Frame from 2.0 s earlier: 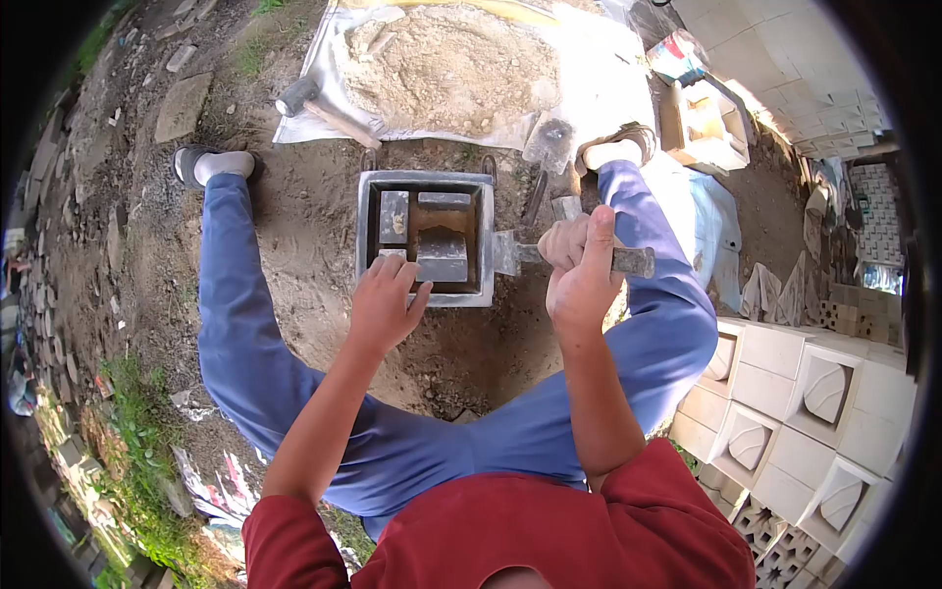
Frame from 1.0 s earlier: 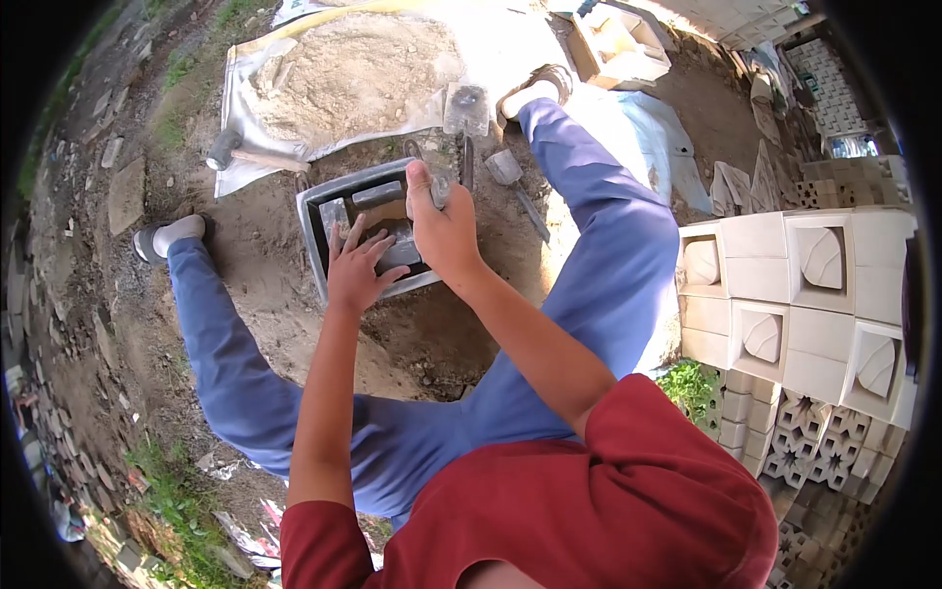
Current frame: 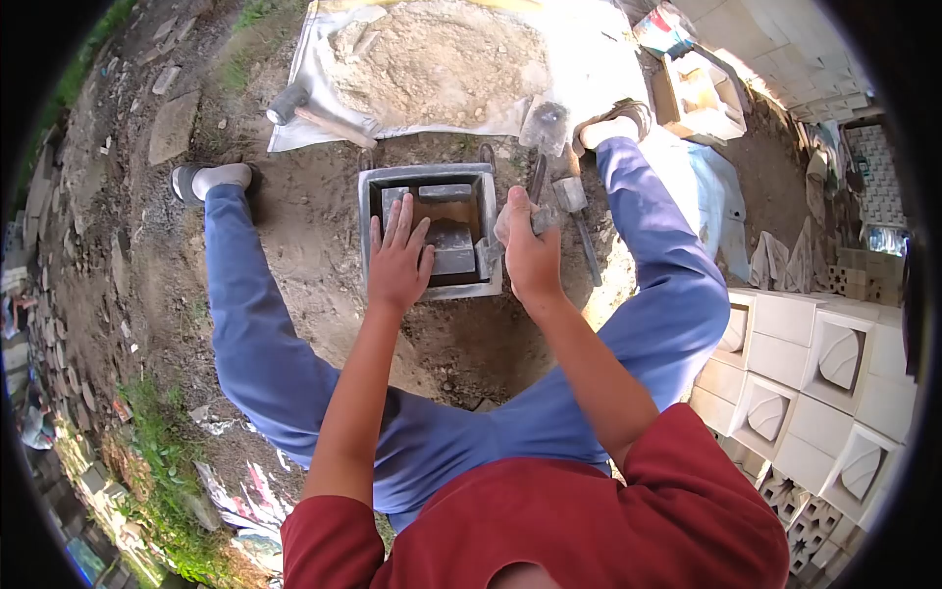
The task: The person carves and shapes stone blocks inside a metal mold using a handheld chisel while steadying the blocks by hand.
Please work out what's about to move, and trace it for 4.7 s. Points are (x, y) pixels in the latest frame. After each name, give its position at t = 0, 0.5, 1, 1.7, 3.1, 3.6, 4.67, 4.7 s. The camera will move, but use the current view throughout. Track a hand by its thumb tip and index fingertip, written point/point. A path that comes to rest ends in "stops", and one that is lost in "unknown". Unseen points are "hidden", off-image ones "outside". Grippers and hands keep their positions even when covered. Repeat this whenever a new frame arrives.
flat-headed metal chisel: (515, 234) (507, 238) (492, 233) (509, 256) (505, 225) (505, 200) (652, 237) (652, 237)
left hand: (431, 250)/(425, 224) (429, 244)/(423, 229) (429, 245)/(422, 236) (442, 242)/(414, 200) (435, 267)/(377, 216) (436, 266)/(380, 213) (483, 234)/(471, 221) (482, 232)/(471, 218)
right hand: (519, 190)/(506, 233) (506, 195)/(505, 235) (483, 194)/(478, 233) (486, 243)/(499, 271) (552, 191)/(522, 228) (564, 168)/(526, 205) (725, 240)/(665, 248) (723, 239)/(663, 247)

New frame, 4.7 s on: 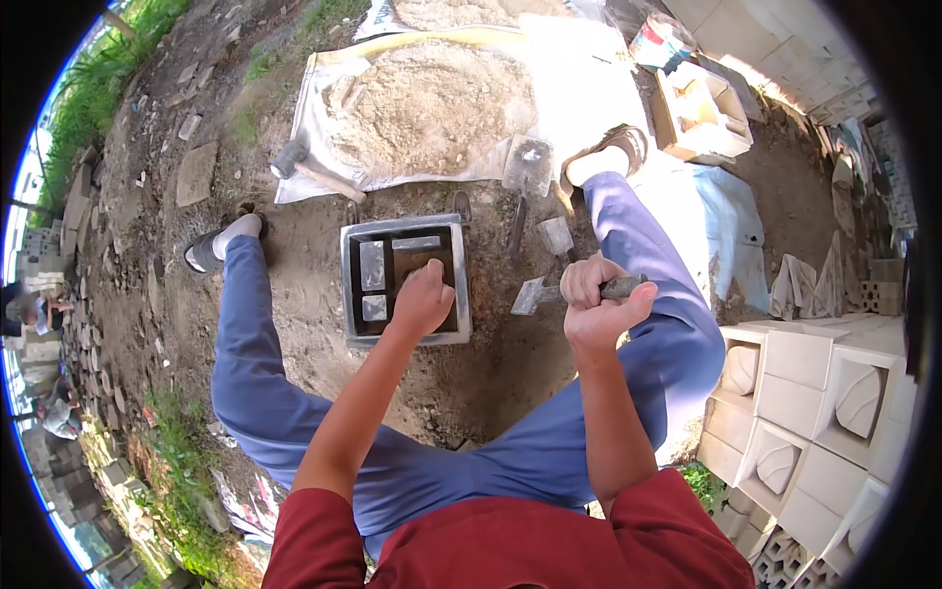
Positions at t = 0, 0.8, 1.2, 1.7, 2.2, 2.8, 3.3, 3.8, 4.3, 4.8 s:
flat-headed metal chisel: (577, 292) (420, 268) (415, 243) (415, 268) (437, 275) (427, 313) (425, 302) (420, 283) (415, 291) (406, 298)
left hand: (446, 283)/(437, 270) (386, 303)/(358, 268) (392, 308)/(355, 268) (394, 307)/(359, 268) (398, 307)/(362, 268) unknown
right hand: (663, 289)/(602, 300) (458, 248)/(452, 265) (430, 214)/(439, 241) (447, 215)/(446, 254) (454, 221)/(455, 268) (444, 279)/(447, 306) (449, 274)/(453, 302) (432, 263)/(445, 296) (432, 278)/(444, 302) (412, 288)/(433, 307)

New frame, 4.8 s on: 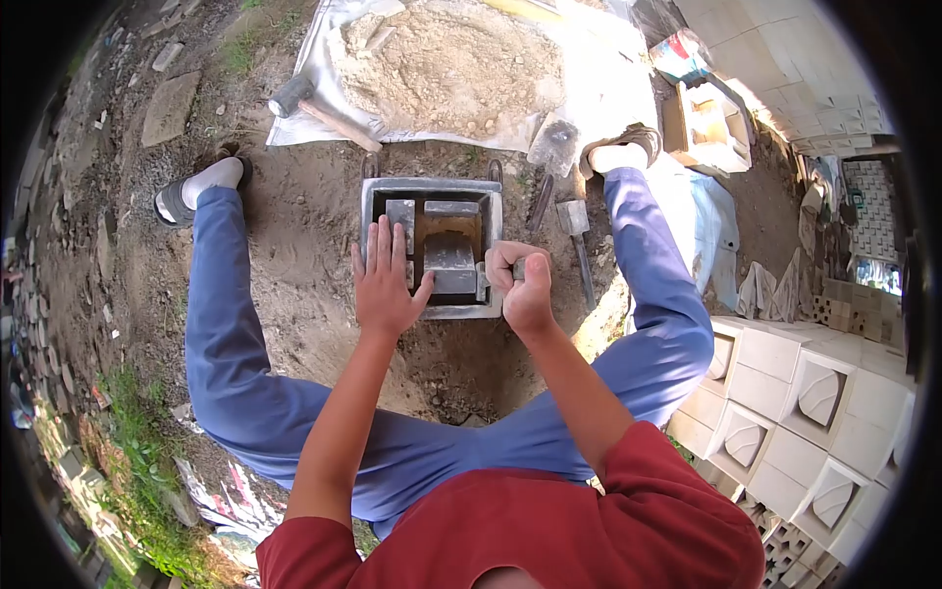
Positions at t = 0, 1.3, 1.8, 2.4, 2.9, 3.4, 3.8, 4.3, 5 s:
flat-headed metal chisel: (505, 274) (538, 230) (543, 229) (522, 208) (510, 199) (508, 214) (529, 229) (529, 253) (533, 240)
right hand: (542, 267)/(517, 284) (588, 202)/(543, 237) (590, 205)/(544, 233) (566, 170)/(533, 202) (541, 162)/(518, 194) (553, 176)/(522, 210) (580, 194)/(535, 228) (564, 218)/(525, 245) (574, 199)/(547, 236)

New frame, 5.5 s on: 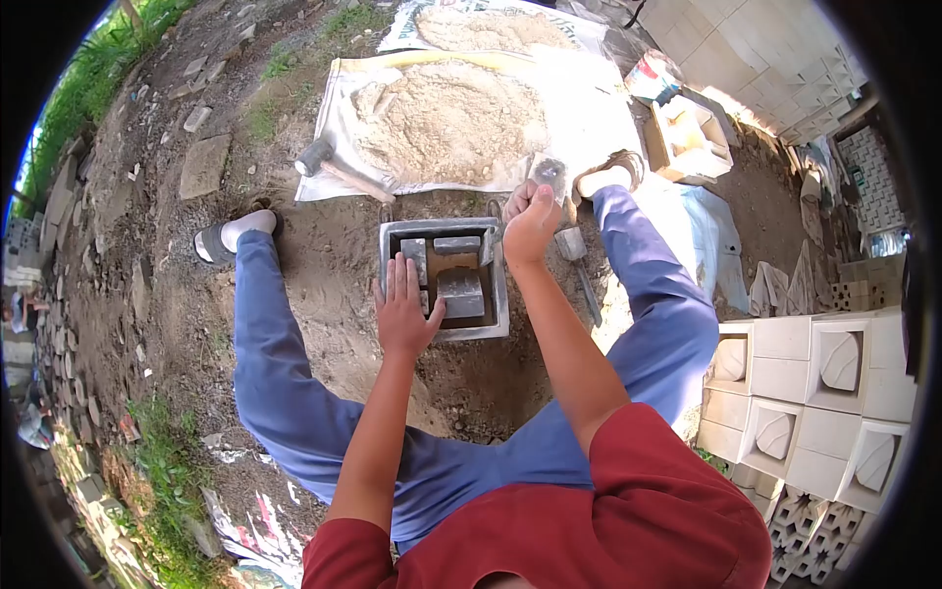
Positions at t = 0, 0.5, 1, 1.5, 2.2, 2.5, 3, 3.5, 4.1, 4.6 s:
flat-headed metal chisel: (514, 219) (507, 213) (507, 222) (502, 241) (503, 264) (515, 270) (510, 280) (511, 266) (496, 234) (498, 221)
right hand: (534, 180)/(516, 210) (521, 168)/(505, 199) (532, 179)/(513, 208) (519, 192)/(503, 226) (514, 220)/(506, 252) (536, 222)/(522, 256) (526, 232)/(511, 262) (534, 224)/(523, 255) (523, 189)/(508, 216) (511, 176)/(497, 205)

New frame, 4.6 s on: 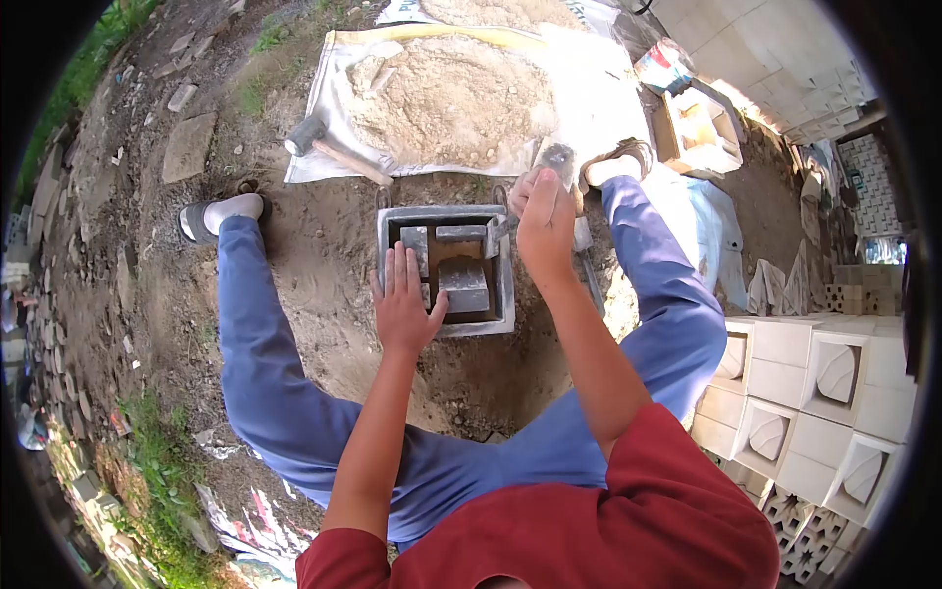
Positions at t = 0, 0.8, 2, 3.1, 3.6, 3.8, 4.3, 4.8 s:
flat-headed metal chisel: (517, 218) (530, 223) (530, 273) (628, 291) (618, 291) (613, 292) (609, 294) (604, 295)
right hand: (534, 169)/(516, 199) (556, 167)/(532, 201) (550, 231)/(531, 261) (638, 256)/(623, 284) (629, 254)/(624, 281) (625, 255)/(623, 283) stops

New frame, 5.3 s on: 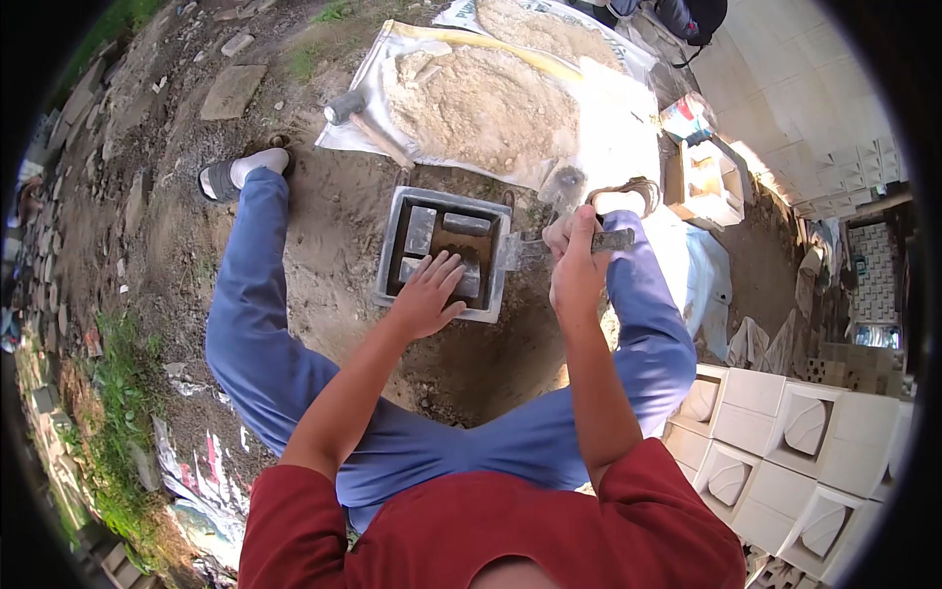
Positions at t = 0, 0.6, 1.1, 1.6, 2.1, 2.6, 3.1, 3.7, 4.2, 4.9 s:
flat-headed metal chisel: (562, 246) (527, 237) (528, 244) (522, 254) (537, 205) (526, 210) (520, 223) (527, 229) (523, 252) (511, 267)
right hand: (587, 206)/(573, 241) (525, 204)/(512, 235) (532, 209)/(514, 233) (532, 216)/(515, 249) (533, 173)/(520, 202) (521, 183)/(508, 210) (521, 195)/(509, 222) (524, 196)/(512, 225) (514, 218)/(504, 247) (515, 239)/(502, 265)

